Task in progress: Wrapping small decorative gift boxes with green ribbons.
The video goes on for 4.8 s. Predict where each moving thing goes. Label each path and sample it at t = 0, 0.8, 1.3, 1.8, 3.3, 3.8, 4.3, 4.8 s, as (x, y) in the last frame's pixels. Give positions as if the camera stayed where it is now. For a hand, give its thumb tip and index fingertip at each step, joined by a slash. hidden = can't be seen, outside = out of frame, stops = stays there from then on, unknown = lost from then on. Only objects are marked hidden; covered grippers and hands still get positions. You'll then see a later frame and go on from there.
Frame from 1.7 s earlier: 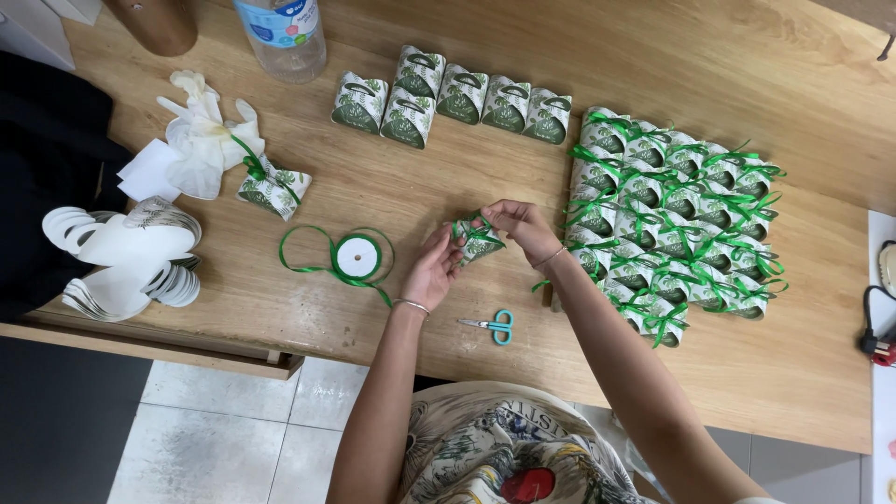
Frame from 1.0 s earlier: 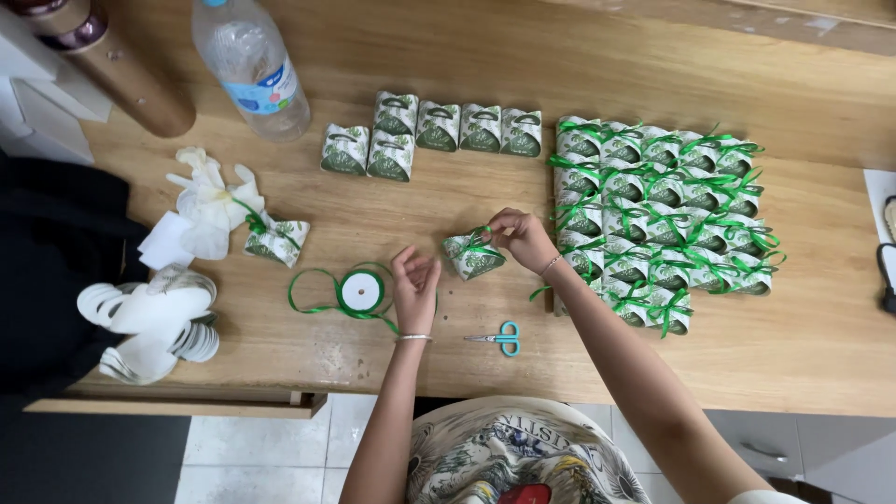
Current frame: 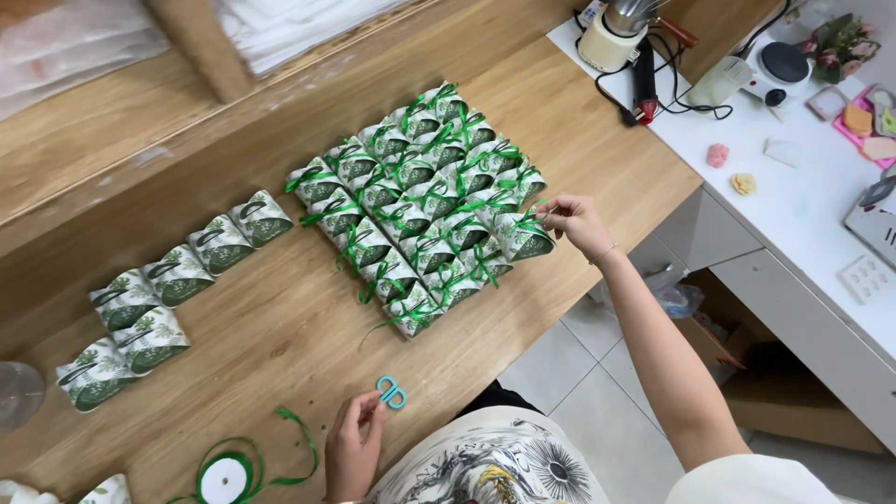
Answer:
green and white gift box: (522, 235) (497, 247) (501, 255) (504, 249) (478, 245) stops
green and white gift box: (94, 374) (94, 374) (94, 374) (94, 374) (94, 374) (94, 374) (82, 378) (128, 304)
green ribbon strand: (308, 448) (308, 448) (308, 448) (308, 448) (272, 425) (318, 346) (287, 306) (352, 307)
left hand: (378, 405)/(374, 395) (438, 405)/(434, 400) (500, 296)/(494, 293) (513, 306)/(504, 306) (240, 494)/(211, 444) (167, 439)/(132, 420) (58, 380)/(41, 385) (120, 304)/(110, 307)
right hand: (542, 218)/(538, 214) (512, 234)/(507, 231) (511, 242)/(505, 239) (521, 240)/(512, 231) (316, 369)/(313, 376) (496, 266)/(492, 283) (504, 281)/(502, 271) (556, 340)/(552, 342)

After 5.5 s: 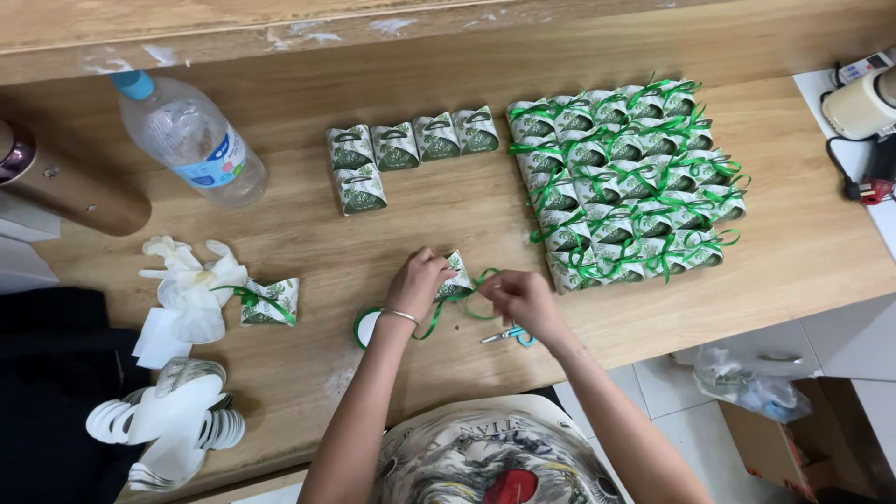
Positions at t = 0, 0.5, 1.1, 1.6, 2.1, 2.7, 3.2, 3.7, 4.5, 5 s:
green ribbon strand: (476, 290) (446, 315) (445, 309) (454, 286) (453, 286) (457, 310) (465, 318) (475, 319) (460, 332) (458, 329)
left hand: (454, 272)/(445, 269) (440, 267)/(452, 259) (438, 272)/(456, 265) (431, 239)/(439, 233) (426, 210)/(431, 200) (464, 366)/(468, 357) (460, 289)/(460, 287) (455, 294)/(455, 297) (451, 315)/(450, 313) (443, 309)/(449, 305)
right hand: (485, 289)/(482, 293) (455, 285)/(457, 284) (450, 285)/(458, 296) (454, 298)/(466, 284) (474, 301)/(455, 307) (473, 314)/(464, 314) (475, 313)/(465, 314) (496, 321)/(490, 325) (460, 302)/(450, 303) (467, 301)/(454, 295)

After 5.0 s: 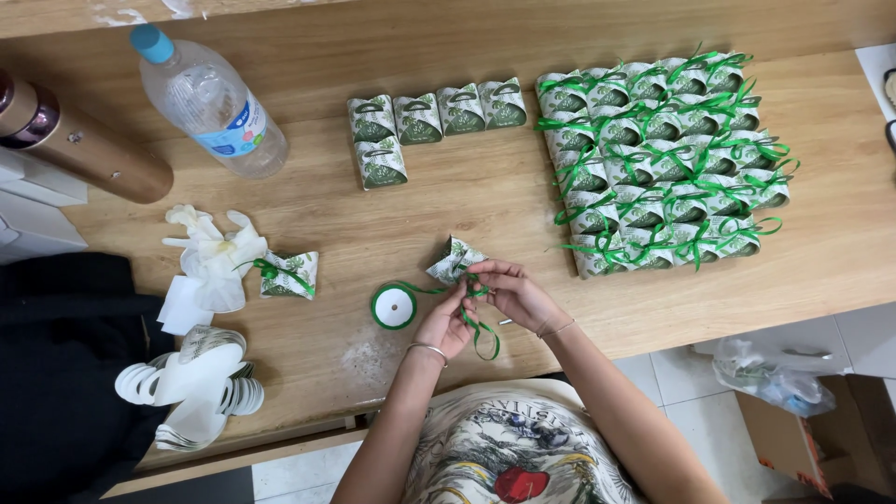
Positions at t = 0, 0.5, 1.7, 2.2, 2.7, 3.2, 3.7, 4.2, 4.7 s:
green ribbon strand: (475, 305) (471, 287) (442, 288) (454, 300) (442, 275) (443, 289) (444, 288) (441, 296) (451, 293)
left hand: (460, 285)/(466, 281) (473, 300)/(469, 291) (434, 302)/(417, 280) (455, 270)/(447, 268) (454, 282)/(437, 273) (433, 269)/(427, 270) (423, 293)/(438, 299) (422, 299)/(431, 296) (432, 284)/(413, 270)
right hand: (485, 277)/(472, 271) (498, 262)/(494, 262) (499, 211)/(505, 210) (464, 261)/(460, 259) (469, 264)/(466, 237) (476, 256)/(480, 251) (485, 279)/(486, 282) (480, 277)/(475, 283) (489, 280)/(487, 281)

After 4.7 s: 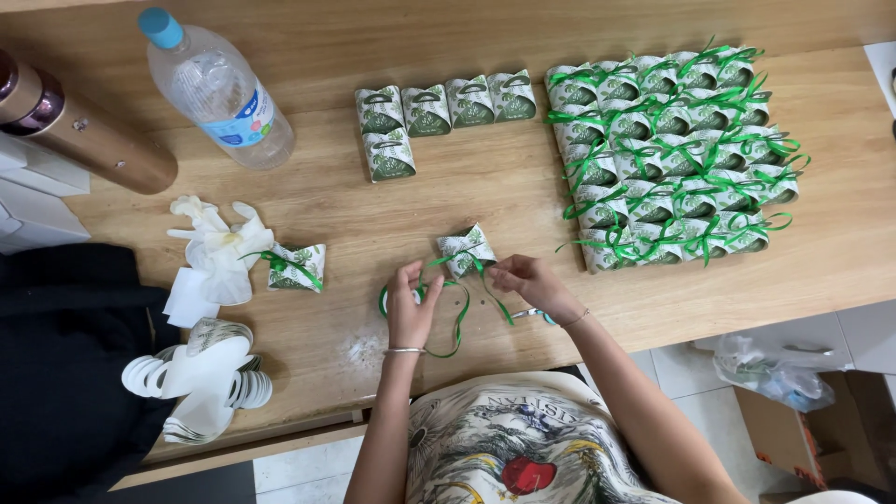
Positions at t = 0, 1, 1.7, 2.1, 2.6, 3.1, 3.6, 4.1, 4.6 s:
green ribbon strand: (459, 287) (458, 299) (459, 301) (462, 308) (462, 308) (459, 304) (460, 306) (456, 293) (444, 287)
left hand: (441, 278)/(421, 264) (453, 257)/(454, 262) (449, 249)/(455, 258) (459, 254)/(449, 254) (461, 256)/(450, 267) (435, 238)/(437, 241) (464, 259)/(457, 259) (425, 245)/(425, 247) (416, 305)/(427, 311)
right hand: (497, 274)/(495, 276) (477, 261)/(470, 255) (481, 260)/(473, 251) (482, 262)/(472, 254) (481, 265)/(469, 257) (483, 266)/(472, 258) (478, 262)/(473, 256) (475, 259)/(473, 254) (478, 273)/(482, 254)

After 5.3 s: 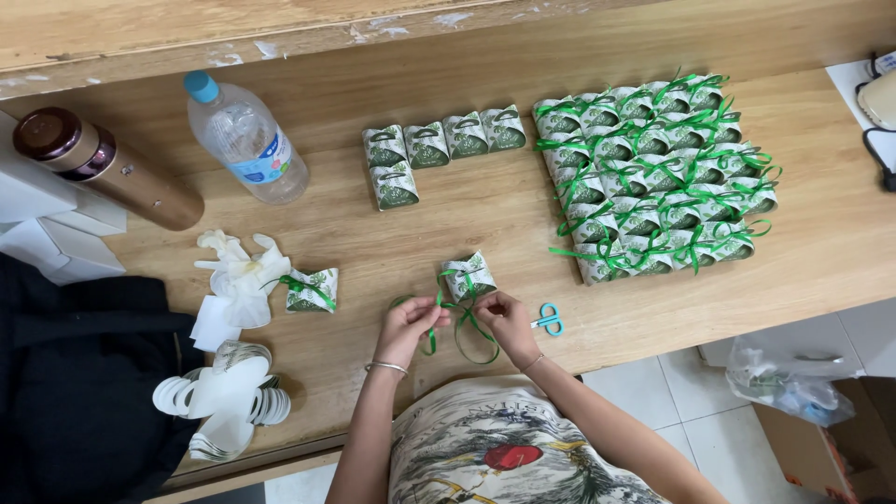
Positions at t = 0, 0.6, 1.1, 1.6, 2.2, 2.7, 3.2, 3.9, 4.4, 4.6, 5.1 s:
green ribbon strand: (461, 311) (469, 306) (475, 327) (481, 327) (472, 327) (468, 307) (473, 306) (455, 297) (458, 285) (454, 284) (462, 281)
left hand: (436, 307)/(440, 302) (443, 316)/(447, 310) (476, 314)/(476, 311) (470, 307)/(475, 308) (467, 314)/(472, 319) (453, 300)/(459, 303) (455, 307)/(454, 309) (426, 307)/(419, 313) (416, 300)/(408, 300) (439, 296)/(421, 279) (455, 284)/(451, 288)
right hand: (479, 309)/(480, 308) (488, 323)/(490, 322) (496, 328)/(479, 331) (502, 332)/(492, 338) (475, 304)/(467, 305) (480, 308)/(476, 290) (506, 281)/(506, 282) (543, 257)/(534, 261) (558, 259)/(559, 251) (568, 285)/(584, 267) (483, 281)/(494, 267)

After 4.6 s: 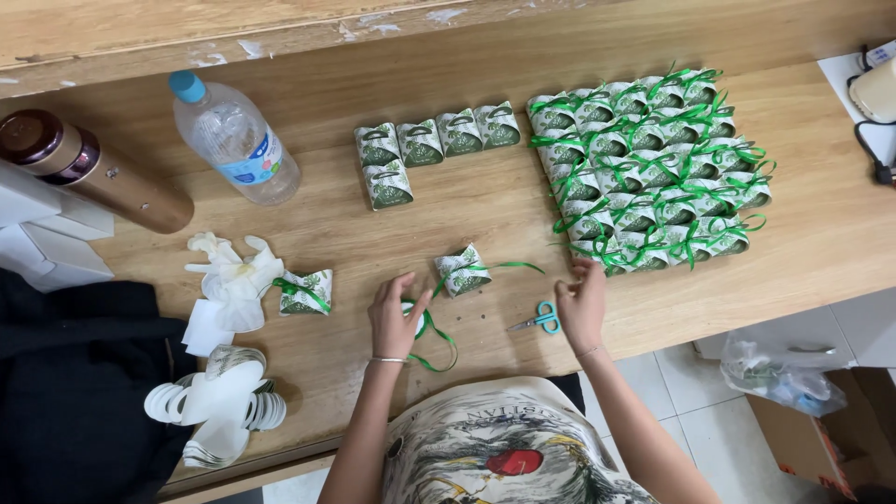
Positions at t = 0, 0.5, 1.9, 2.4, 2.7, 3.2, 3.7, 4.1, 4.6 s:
green and white gift box: (462, 270) (459, 268) (458, 281) stops
green ribbon strand: (445, 280) (453, 276) (445, 304) (445, 301) (443, 301) (440, 307) (443, 306) (446, 300) (447, 297)
left hand: (430, 292)/(411, 275) (446, 280)/(442, 284) (439, 279)/(443, 267) (447, 280)/(444, 268) (446, 278)/(438, 275) (449, 282)/(448, 265) (448, 277)/(443, 276) (445, 287)/(445, 281) (447, 293)/(452, 283)
right hand: (559, 279)/(575, 261) (474, 276)/(485, 262) (477, 275)/(474, 270) (461, 270)/(455, 266) (460, 269)/(452, 266) (454, 280)/(452, 276) (451, 273)/(455, 275) (451, 264)/(452, 266) (457, 268)/(455, 268)

